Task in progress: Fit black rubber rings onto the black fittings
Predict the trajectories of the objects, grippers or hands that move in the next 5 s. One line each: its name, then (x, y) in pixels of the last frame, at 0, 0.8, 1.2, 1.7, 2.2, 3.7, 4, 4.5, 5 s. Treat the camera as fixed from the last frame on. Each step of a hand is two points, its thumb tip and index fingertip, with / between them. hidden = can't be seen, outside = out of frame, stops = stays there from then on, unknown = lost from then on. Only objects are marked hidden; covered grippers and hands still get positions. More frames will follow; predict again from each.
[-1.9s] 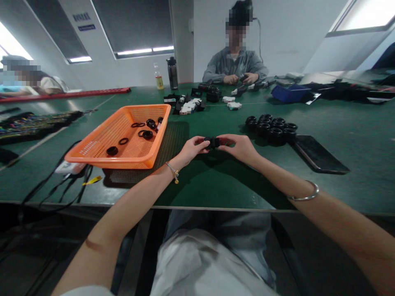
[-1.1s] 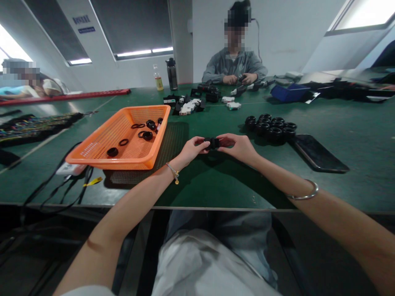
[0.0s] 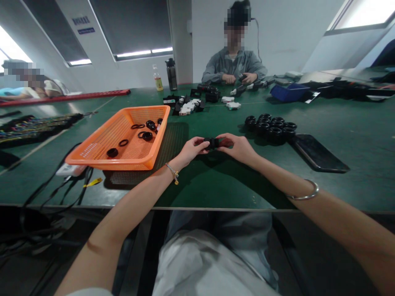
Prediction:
left hand: (208, 143)/(206, 141) (209, 145)/(206, 141) (209, 143)/(208, 141) (216, 153)/(212, 144) (219, 155)/(217, 145) (205, 133)/(214, 151) (202, 134)/(209, 152) (205, 133)/(205, 141) (199, 132)/(207, 148)
right hand: (217, 150)/(213, 141) (216, 149)/(213, 143) (215, 149)/(213, 143) (219, 141)/(219, 144) (223, 138)/(222, 146) (217, 140)/(214, 143) (214, 141)/(211, 143) (215, 135)/(214, 141) (211, 138)/(209, 140)

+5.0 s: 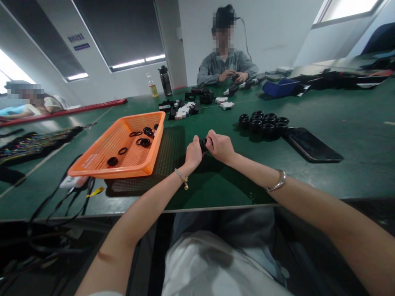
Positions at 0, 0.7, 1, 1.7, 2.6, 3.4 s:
right hand: (207, 139)/(205, 142) (210, 136)/(208, 140) (209, 137)/(207, 140) (209, 138)/(205, 141) (213, 134)/(212, 140) (209, 136)/(206, 140)

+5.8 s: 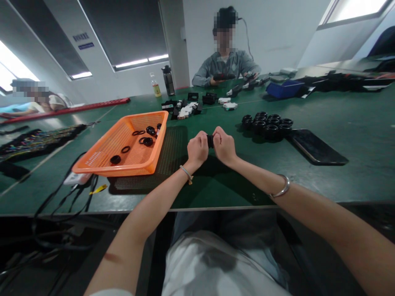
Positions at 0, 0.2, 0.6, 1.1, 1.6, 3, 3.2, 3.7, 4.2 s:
black cylindrical fitting: (210, 141) (209, 142) (208, 142) (210, 141) (208, 142) (209, 142) (211, 141) (210, 139) (234, 127)
right hand: (215, 134)/(212, 139) (213, 136)/(212, 140) (212, 138)/(210, 141) (215, 136)/(213, 140) (214, 137)/(210, 141) (214, 134)/(211, 139) (213, 133)/(212, 138) (211, 149)/(206, 135) (227, 132)/(233, 127)

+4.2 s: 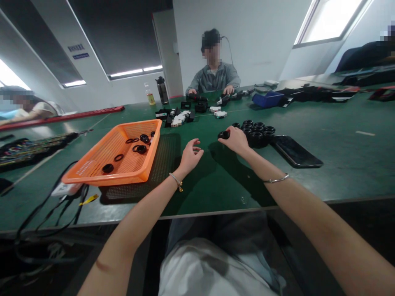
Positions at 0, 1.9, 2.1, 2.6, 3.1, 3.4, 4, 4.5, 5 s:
black cylindrical fitting: (224, 135) hidden hidden (236, 132) stops
black threaded fitting body: (144, 138) (146, 138) (145, 139) (182, 116) (199, 150) (193, 150) (196, 149) (199, 147) (198, 146)
black round fitting collar: (141, 150) hidden hidden (189, 117) (205, 149) (207, 143) (203, 147) stops
left hand: (202, 151)/(200, 140) (152, 141)/(148, 137) (146, 146)/(145, 142) (189, 124)/(182, 118) (199, 158)/(200, 144) (200, 154)/(196, 147) (202, 157)/(199, 145) (198, 146)/(198, 143) (198, 149)/(196, 143)
right hand: (219, 139)/(224, 134) (223, 137)/(221, 133) (219, 140)/(215, 136) (207, 133)/(202, 140) (204, 146)/(204, 145) (207, 146)/(204, 140) (206, 153)/(200, 143) (204, 151)/(204, 141) (205, 151)/(204, 143)

